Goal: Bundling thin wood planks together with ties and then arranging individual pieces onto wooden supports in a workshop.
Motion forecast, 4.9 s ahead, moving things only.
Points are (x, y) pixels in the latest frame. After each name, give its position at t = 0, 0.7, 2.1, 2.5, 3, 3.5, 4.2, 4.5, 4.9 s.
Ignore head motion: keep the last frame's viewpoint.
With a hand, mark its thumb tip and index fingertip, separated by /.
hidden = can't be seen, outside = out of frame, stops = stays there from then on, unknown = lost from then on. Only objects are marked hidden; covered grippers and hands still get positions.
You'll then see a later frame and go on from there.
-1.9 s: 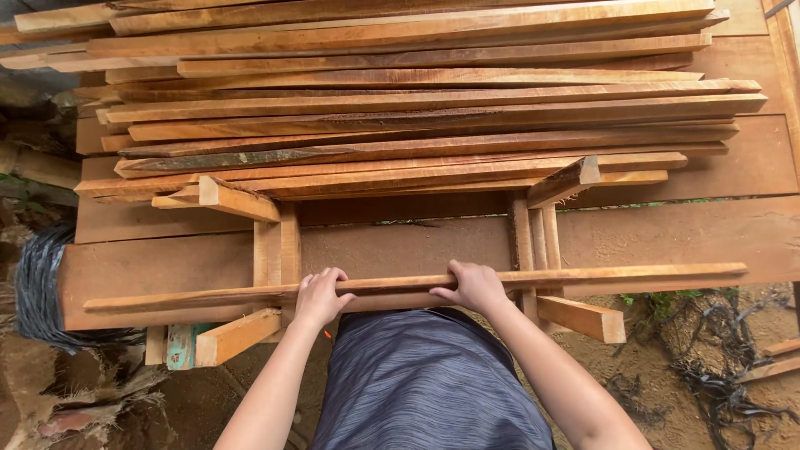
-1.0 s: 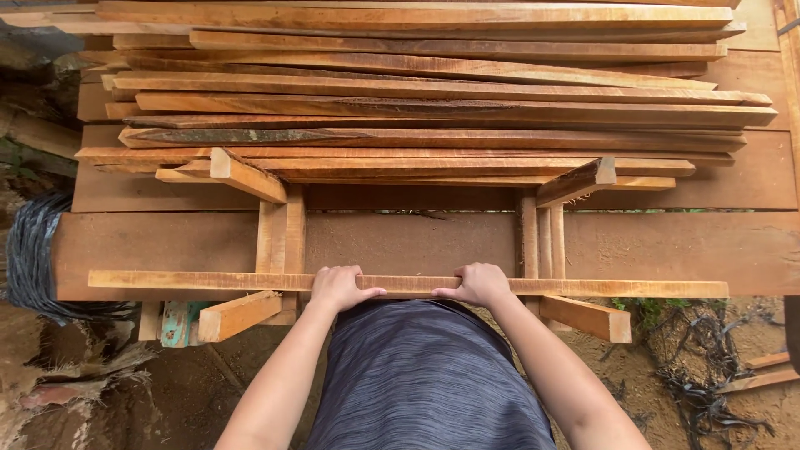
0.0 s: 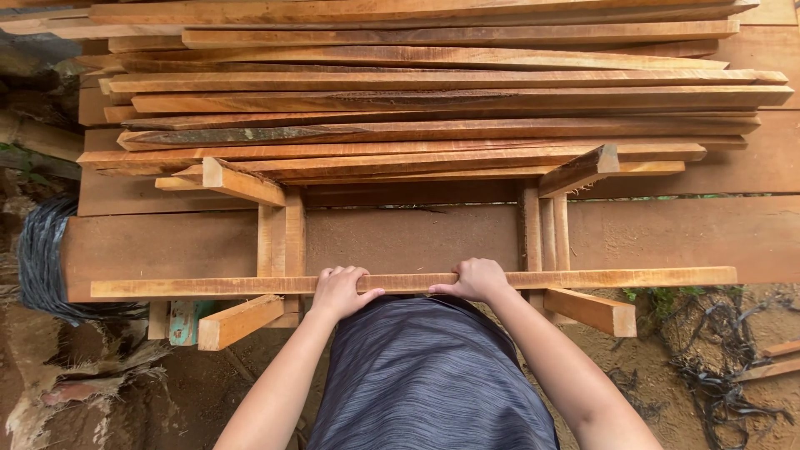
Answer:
shorter golden wood plank: (420, 176) (420, 176) (420, 176) (420, 176) (420, 176) (419, 175) (414, 144) (402, 122) (404, 222)
wood plank with a bark patch: (436, 130) (436, 130) (422, 120) (426, 131) (428, 141) (419, 137) stops
left hand: (379, 292)/(366, 279) (383, 195)/(371, 158) (366, 145)/(356, 122) (359, 159)/(347, 136) (350, 167)/(338, 146) (355, 188)/(352, 169) (332, 156)/(327, 138) (351, 145)/(340, 115) (386, 226)/(367, 228)
right hand: (432, 291)/(459, 285) (462, 188)/(485, 148) (455, 139)/(462, 118) (458, 151)/(473, 130) (451, 163)/(459, 142) (452, 186)/(456, 164) (455, 157)/(462, 133) (454, 131)/(471, 104) (435, 223)/(444, 213)

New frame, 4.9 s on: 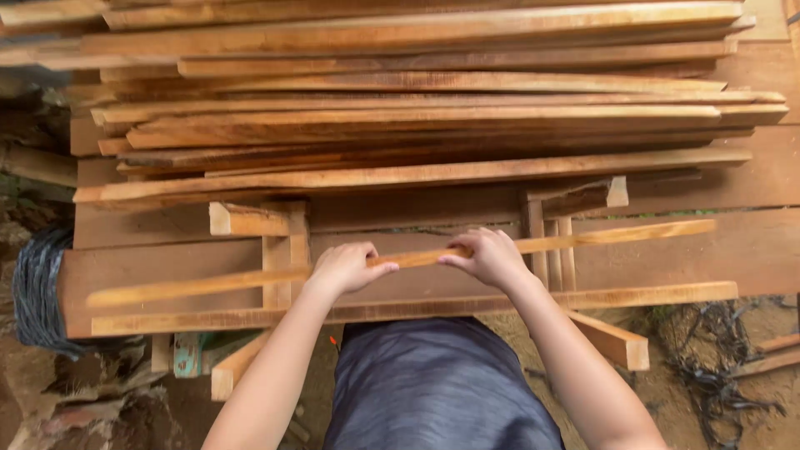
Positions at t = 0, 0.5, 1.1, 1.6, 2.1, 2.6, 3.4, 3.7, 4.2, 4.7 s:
long thin wood plank with one dark face: (416, 309) (416, 309) (416, 309) (411, 309) (412, 309) (417, 307) (409, 307) (403, 301) (412, 256) (417, 247)
shorter golden wood plank: (410, 260) (403, 239) (408, 293) (409, 294) (410, 297) (414, 294) (410, 299) (410, 299) (410, 299) (415, 308)
left hand: (393, 267)/(372, 266) (378, 254)/(369, 233) (380, 313)/(368, 282) (388, 314)/(375, 289) (386, 318)/(372, 298) (386, 314)/(374, 279) (356, 316)/(371, 278) (362, 313)/(377, 289) (376, 269)/(373, 248) (374, 316)/(367, 294)
right hand: (442, 262)/(450, 250) (429, 250)/(439, 228) (431, 295)/(441, 286) (419, 302)/(442, 295) (422, 304)/(443, 291) (432, 296)/(439, 278) (448, 315)/(423, 282) (451, 310)/(431, 290) (436, 270)/(436, 249) (444, 310)/(454, 296)

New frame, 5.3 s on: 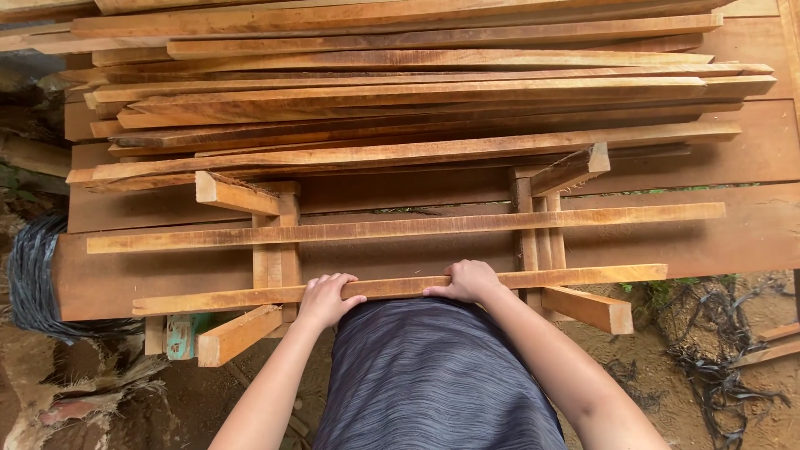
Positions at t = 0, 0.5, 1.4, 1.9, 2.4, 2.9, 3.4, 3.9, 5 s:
long thin wood plank with one dark face: (409, 228) (409, 228) (404, 257) (406, 268) (405, 267) (406, 264) (406, 267) (407, 265) (408, 260)
left hand: (360, 301)/(354, 283) (360, 299)/(351, 285) (382, 293)/(367, 248) (384, 292)/(367, 269) (386, 292)/(369, 261) (381, 290)/(364, 260) (383, 292)/(364, 271) (383, 291)/(364, 270) (357, 153)/(346, 139)
right hand: (425, 295)/(452, 289) (422, 294)/(449, 289) (417, 257)/(429, 251) (408, 280)/(432, 271) (417, 275)/(416, 260) (406, 272)/(415, 255) (401, 285)/(426, 268) (400, 281)/(426, 265) (449, 137)/(451, 117)

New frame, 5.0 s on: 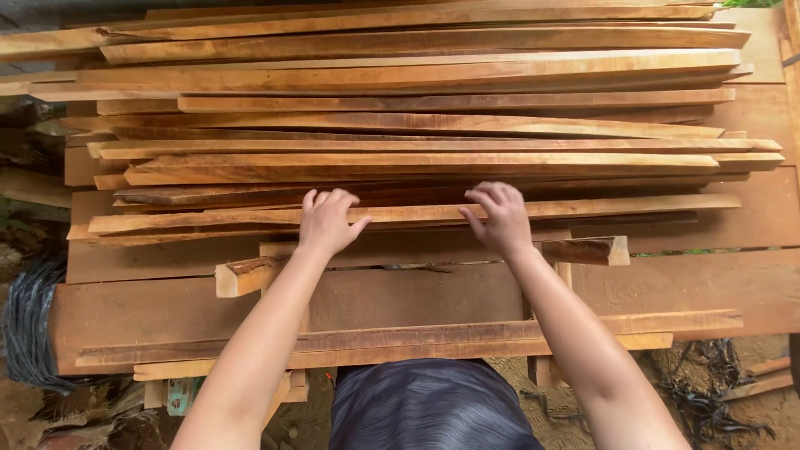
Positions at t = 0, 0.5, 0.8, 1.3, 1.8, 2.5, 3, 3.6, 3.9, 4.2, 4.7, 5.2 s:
long straight tan wood plank: (432, 145) (432, 145) (432, 145) (435, 145) (428, 163) (427, 308) (434, 308) (441, 313) (438, 304) (433, 309) (433, 318) (434, 317)
orange wood plank with a pointed end: (422, 164) (437, 175) (440, 188) (408, 201) stops
left hand: (366, 220)/(355, 203) (369, 199)/(360, 157) (356, 204)/(353, 175) (363, 177)/(354, 153) (366, 194)/(353, 164) (369, 323)/(346, 312) (356, 321)/(342, 304) (384, 360)/(383, 335) stops
right hand: (462, 211)/(465, 193) (484, 195)/(484, 164) (485, 203)/(482, 173) (471, 176)/(485, 145) (468, 190)/(482, 162) (458, 320)/(476, 303) (441, 312)/(451, 297) (426, 321)/(449, 311) (428, 310)/(444, 295) (427, 322)/(435, 298) (416, 329)/(439, 316) (416, 333)/(439, 316)

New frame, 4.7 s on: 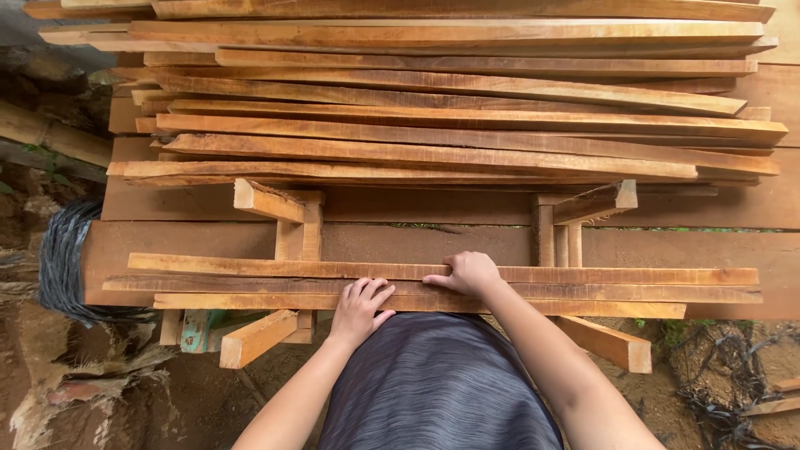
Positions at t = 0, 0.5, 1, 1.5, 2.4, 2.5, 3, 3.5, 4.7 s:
long thin wood plank with one dark face: (430, 289) (430, 289) (430, 289) (430, 289) (427, 286) (427, 286) (429, 264) (428, 248) (428, 248)
shorter golden wood plank: (419, 304) (419, 304) (419, 304) (419, 304) (415, 295) (415, 294) (417, 265) (419, 255) (419, 255)
long straight tan wood plank: (444, 273) (445, 271) (439, 272) (437, 271) (438, 270) (437, 270) (439, 249) (451, 244) (451, 301)
left hand: (391, 312)/(394, 288) (392, 312)/(393, 289) (392, 312)/(394, 289) (391, 311)/(393, 287) (392, 313)/(392, 287) (392, 313)/(392, 288) (398, 291)/(398, 266) (395, 265)/(378, 235) (391, 303)/(383, 294)
right hand: (427, 281)/(449, 275) (427, 285)/(450, 275) (427, 284)/(449, 275) (426, 284)/(449, 274) (425, 290)/(449, 276) (426, 289)/(449, 276) (430, 265)/(451, 252) (444, 258)/(458, 242) (446, 304)/(454, 296)

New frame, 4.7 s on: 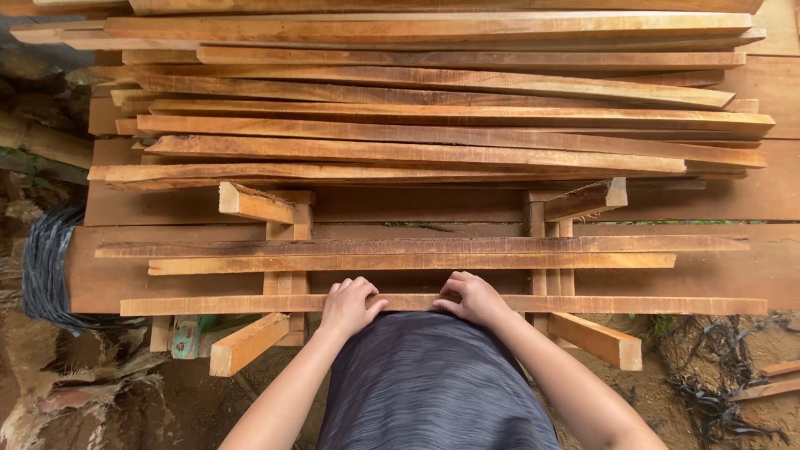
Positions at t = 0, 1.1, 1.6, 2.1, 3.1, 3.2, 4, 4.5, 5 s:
long thin wood plank with one dark face: (422, 246) (424, 268) (423, 254) (423, 254) (422, 258) (419, 259) (416, 269) stops
shorter golden wood plank: (412, 261) (412, 261) (413, 287) (406, 290) (411, 284) stops
left hand: (382, 305)/(374, 296) (383, 314)/(369, 269) (381, 313)/(373, 274) (376, 313)/(370, 276) (377, 312)/(378, 288) (376, 312)/(378, 288) (376, 310)/(378, 287) (376, 309)/(378, 286) (388, 271)/(371, 264)
right hand: (437, 306)/(445, 297) (439, 272)/(462, 266) (438, 291)/(443, 275) (429, 292)/(439, 276) (430, 270)/(436, 253) (429, 265)/(432, 250) (414, 282)/(436, 273) stops

